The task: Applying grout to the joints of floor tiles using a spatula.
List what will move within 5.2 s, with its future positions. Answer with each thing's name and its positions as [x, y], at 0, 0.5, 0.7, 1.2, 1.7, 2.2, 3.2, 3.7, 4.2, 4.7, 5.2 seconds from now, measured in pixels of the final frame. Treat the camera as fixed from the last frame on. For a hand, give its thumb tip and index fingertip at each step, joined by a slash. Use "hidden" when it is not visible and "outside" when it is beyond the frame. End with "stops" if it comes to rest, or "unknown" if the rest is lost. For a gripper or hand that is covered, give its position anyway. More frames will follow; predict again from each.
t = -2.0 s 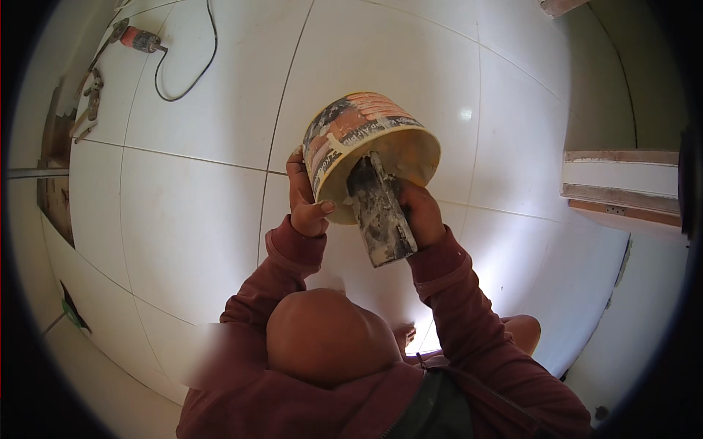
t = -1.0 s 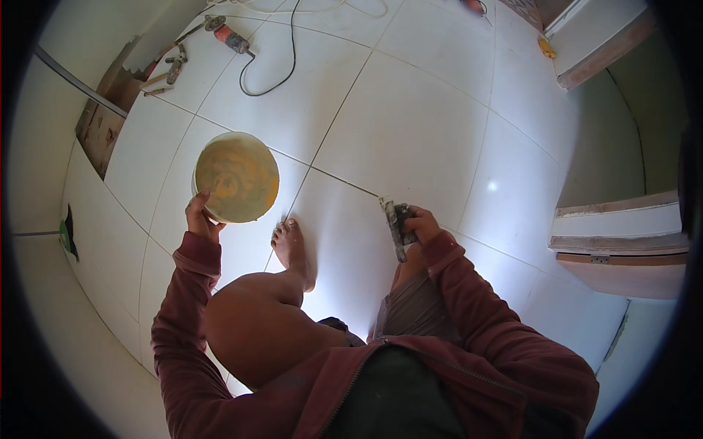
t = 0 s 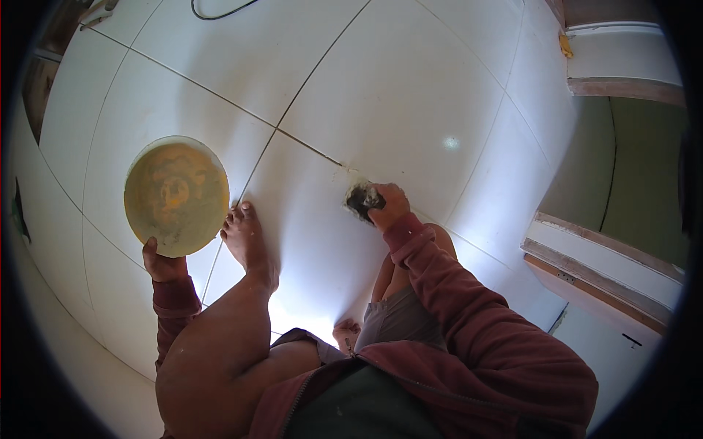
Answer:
yellow plastic grout tub: [176, 196] [175, 203] [175, 204] [171, 218] [169, 214] [171, 211] [169, 203] [170, 206] [171, 209] [167, 207] [170, 201]
dark rectangular grout spatula: [364, 201] [363, 215] [358, 190] [320, 181] [374, 204] [314, 160] [280, 220] [288, 147] [282, 145] [311, 147] [382, 181]
left hand: [148, 238]/[150, 209] [149, 244]/[151, 216] [149, 246]/[151, 217] [148, 258]/[147, 230] [147, 256]/[148, 227] [146, 256]/[147, 227] [146, 249]/[146, 219] unknown
right hand: [374, 206]/[371, 187] [371, 211]/[370, 197] [362, 188]/[366, 180] [336, 187]/[333, 170] [370, 203]/[373, 192] [317, 167]/[319, 152] [290, 212]/[289, 197] [295, 162]/[295, 146] [296, 151]/[295, 135] [313, 137]/[304, 131] [389, 176]/[371, 168]

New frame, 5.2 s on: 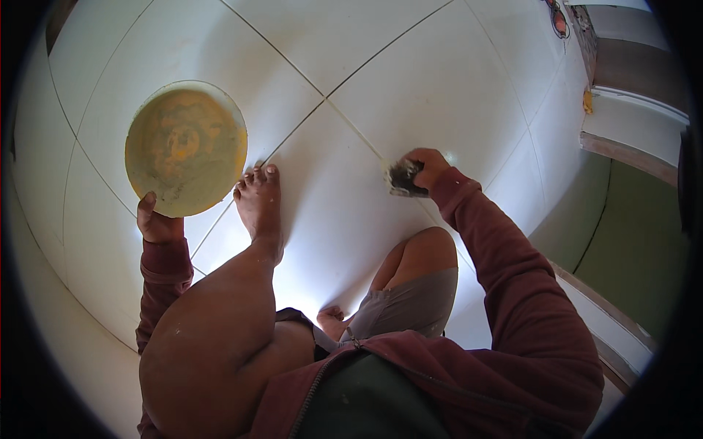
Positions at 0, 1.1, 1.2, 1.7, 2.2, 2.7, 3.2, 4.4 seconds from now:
yellow plastic grout tub: [186, 148] [185, 148] [186, 149] [182, 153] [179, 150] [179, 154] [177, 152] [207, 139]
dark rectangular grout spatula: [405, 179] [377, 201] [387, 187] [372, 198] [315, 215] [319, 152] [325, 129] [345, 145]
left hand: [148, 197]/[152, 163] [146, 195]/[150, 163] [147, 194]/[152, 161] [148, 199]/[151, 166] [145, 197]/[148, 163] [147, 199]/[151, 168] [143, 196]/[147, 167] [176, 187]/[164, 150]
right hand: [414, 177]/[398, 164] [394, 200]/[383, 184] [396, 191]/[390, 173] [385, 199]/[384, 177] [331, 208]/[326, 188] [333, 152]/[327, 137] [342, 120]/[333, 107] [365, 144]/[334, 126]

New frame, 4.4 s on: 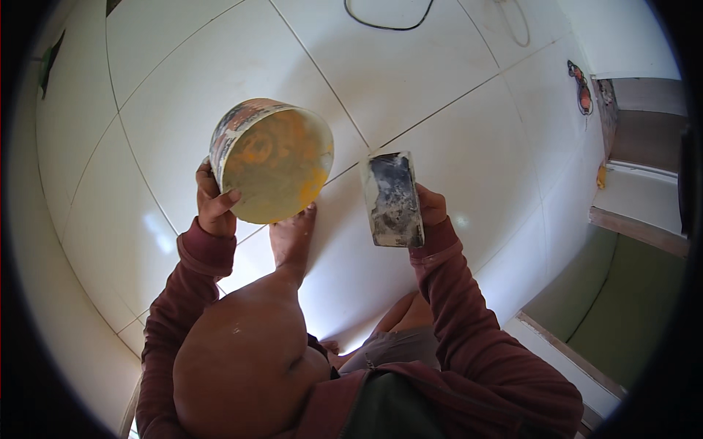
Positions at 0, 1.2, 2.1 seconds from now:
yellow plastic grout tub: [272, 160] [250, 168] [245, 168]
dark rectangular grout spatula: [393, 199] [424, 145] [434, 147]
left hand: [236, 195]/[224, 154] [212, 197]/[209, 165] [205, 197]/[203, 168]
right hand: [411, 202]/[388, 180] [430, 150]/[420, 138] [450, 143]/[436, 134]

